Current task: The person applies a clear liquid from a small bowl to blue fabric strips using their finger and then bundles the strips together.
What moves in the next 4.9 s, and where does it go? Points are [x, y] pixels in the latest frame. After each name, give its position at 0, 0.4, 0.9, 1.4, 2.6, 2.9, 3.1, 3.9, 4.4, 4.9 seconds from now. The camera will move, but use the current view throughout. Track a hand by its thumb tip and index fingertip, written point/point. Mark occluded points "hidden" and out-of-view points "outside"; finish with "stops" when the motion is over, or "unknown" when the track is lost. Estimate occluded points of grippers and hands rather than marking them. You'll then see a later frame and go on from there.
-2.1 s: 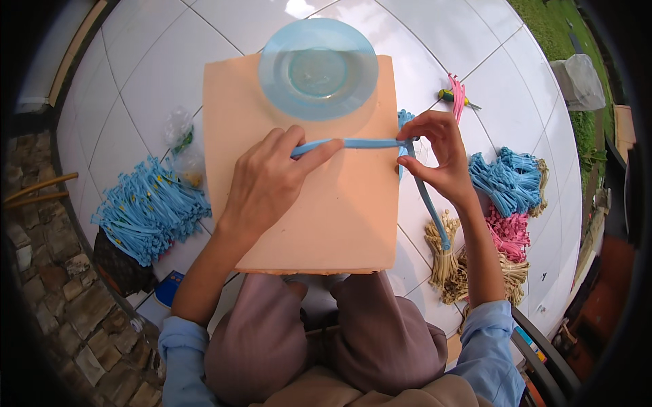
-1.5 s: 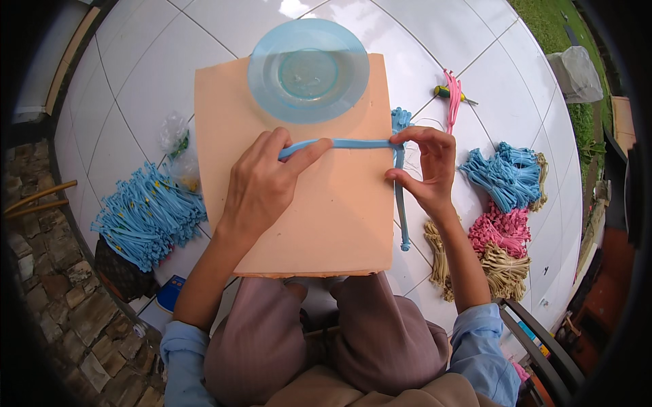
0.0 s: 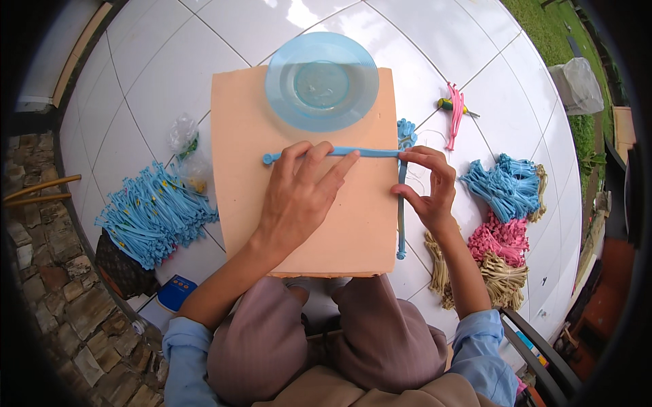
blue knotted fabric strips: [392, 154] [390, 155] [375, 154] [383, 155] [412, 166] [487, 193] [596, 296] outside outside [473, 241]
right hand: [388, 191]/[418, 155] [391, 184]/[408, 152] [345, 124]/[342, 96] [363, 116]/[355, 90] [426, 172]/[433, 152] [510, 226]/[549, 163] unknown

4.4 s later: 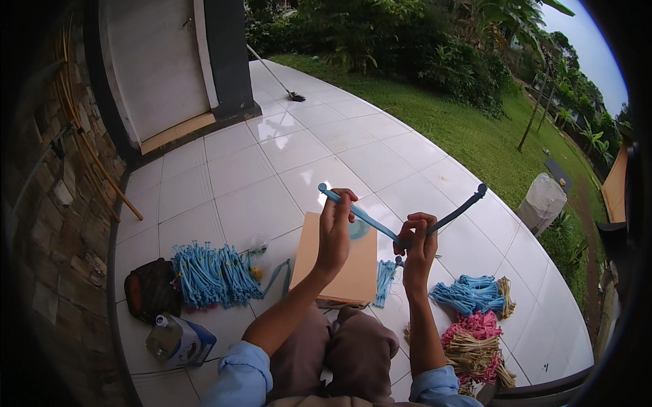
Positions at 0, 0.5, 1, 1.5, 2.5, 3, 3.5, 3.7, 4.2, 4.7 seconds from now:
blue knotted fabric strips: [397, 240] [403, 263] [380, 277] stops
left hand: [344, 196]/[356, 198] [351, 246]/[347, 242] [329, 264]/[339, 260] [323, 262]/[336, 259] [328, 263]/[340, 260] [328, 263]/[341, 261] [338, 272]/[355, 262] stops
right hand: [424, 219]/[411, 219] [409, 256]/[425, 220] [381, 265]/[397, 234] stops

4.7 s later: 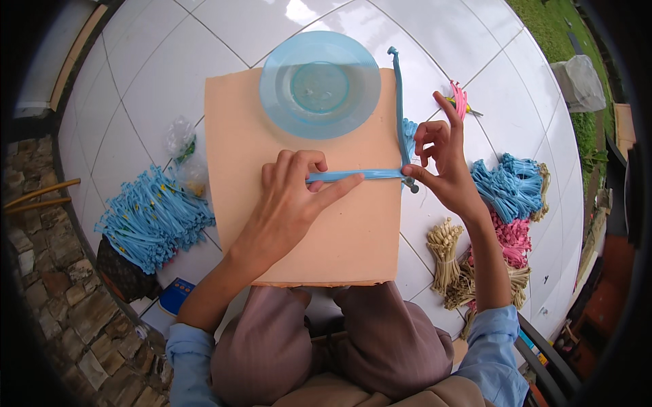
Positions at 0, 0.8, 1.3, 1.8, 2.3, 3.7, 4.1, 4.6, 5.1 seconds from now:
blue knotted fabric strips: [397, 173] [404, 163] [400, 185] hidden hidden [219, 220] stops
blue knotted fabric strips: hidden hidden hidden hidden hidden hidden [391, 154] [409, 163] [512, 188]
left hand: [322, 197]/[357, 177] [323, 193]/[355, 176] [325, 193]/[341, 177] outside [40, 269]/[39, 257] [494, 128]/[483, 107] [392, 202]/[392, 181] [403, 188]/[397, 167] [533, 157]/[522, 167]
right hand: [400, 175]/[429, 99] [411, 176]/[380, 172] [417, 185]/[435, 147] unknown

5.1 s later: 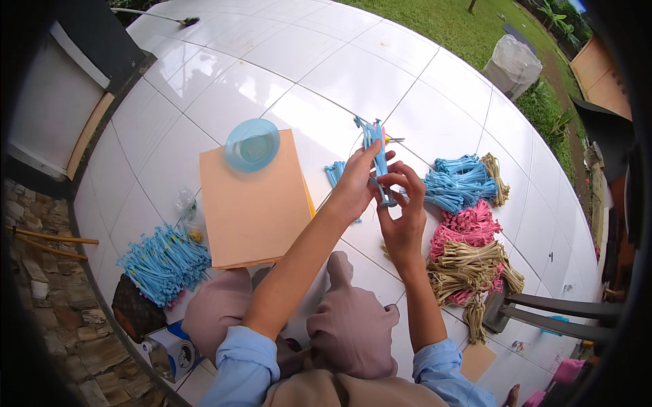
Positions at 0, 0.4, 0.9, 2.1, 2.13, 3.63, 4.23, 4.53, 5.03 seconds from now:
blue knotted fabric strips: [378, 163] [347, 185] [305, 201] [295, 193] [299, 199] [251, 219] [283, 221] [265, 228] [282, 259]
left hand: [374, 135]/[387, 148] [327, 188]/[344, 201] [286, 217]/[286, 224] [301, 205]/[283, 198] [301, 206]/[283, 198] [220, 191]/[231, 185] [235, 192]/[211, 161] [213, 189]/[140, 171] [250, 220]/[217, 187]
right hand: [378, 202]/[397, 165] [443, 161]/[411, 134] [403, 93]/[406, 76] [392, 145]/[393, 138] [391, 145]/[391, 137] [332, 145]/[327, 111] [302, 172]/[341, 126] [262, 222]/[291, 145] [248, 233]/[291, 155]

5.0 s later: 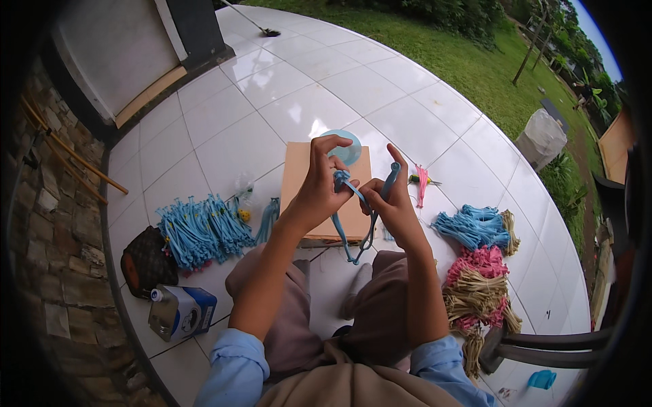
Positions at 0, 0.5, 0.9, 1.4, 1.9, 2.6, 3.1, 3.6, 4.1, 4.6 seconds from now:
blue knotted fabric strips: [362, 224] [377, 230] [384, 210] [367, 192] [368, 184] [399, 168] [405, 170] [420, 164] [392, 191] [374, 191]
left hand: [355, 184]/[352, 148] [364, 179]/[356, 167] [374, 186]/[368, 173] [335, 151]/[336, 146] [348, 157]/[333, 125] [311, 140]/[315, 105] [372, 136]/[374, 128] [379, 156]/[370, 142] [348, 187]/[346, 183] [332, 200]/[340, 194]
right hand: [360, 186]/[392, 150] [397, 175]/[391, 141] [367, 188]/[391, 146] [369, 196]/[361, 180] [374, 189]/[350, 188] [398, 156]/[379, 157] [393, 177]/[387, 179] [434, 149]/[425, 147] [395, 185]/[396, 179] [377, 186]/[378, 183]

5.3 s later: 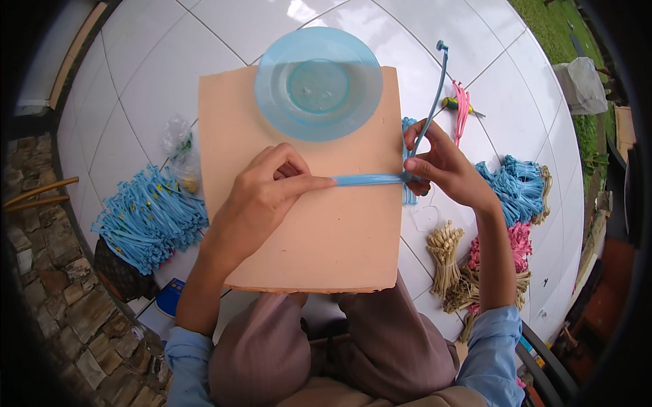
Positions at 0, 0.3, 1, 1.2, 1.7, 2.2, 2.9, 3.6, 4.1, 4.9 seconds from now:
blue knotted fabric strips: [398, 178] [399, 177] [398, 177] [393, 175] [384, 176] [381, 177] [386, 178] [389, 173] [406, 198] hidden
left hand: [306, 192]/[331, 181] [306, 192]/[331, 181] [309, 198]/[332, 181] [314, 211]/[340, 183] [320, 203]/[353, 181] [326, 205]/[353, 180] [325, 203]/[352, 182] [322, 206]/[350, 179] [324, 206]/[347, 199] unknown
right hand: [405, 160]/[408, 147] [404, 158]/[400, 131] [401, 159]/[404, 107] [398, 164]/[416, 100] [404, 181]/[384, 172] [389, 118]/[347, 88] [410, 136]/[372, 108] [415, 166]/[384, 168] [422, 190]/[452, 152] unknown

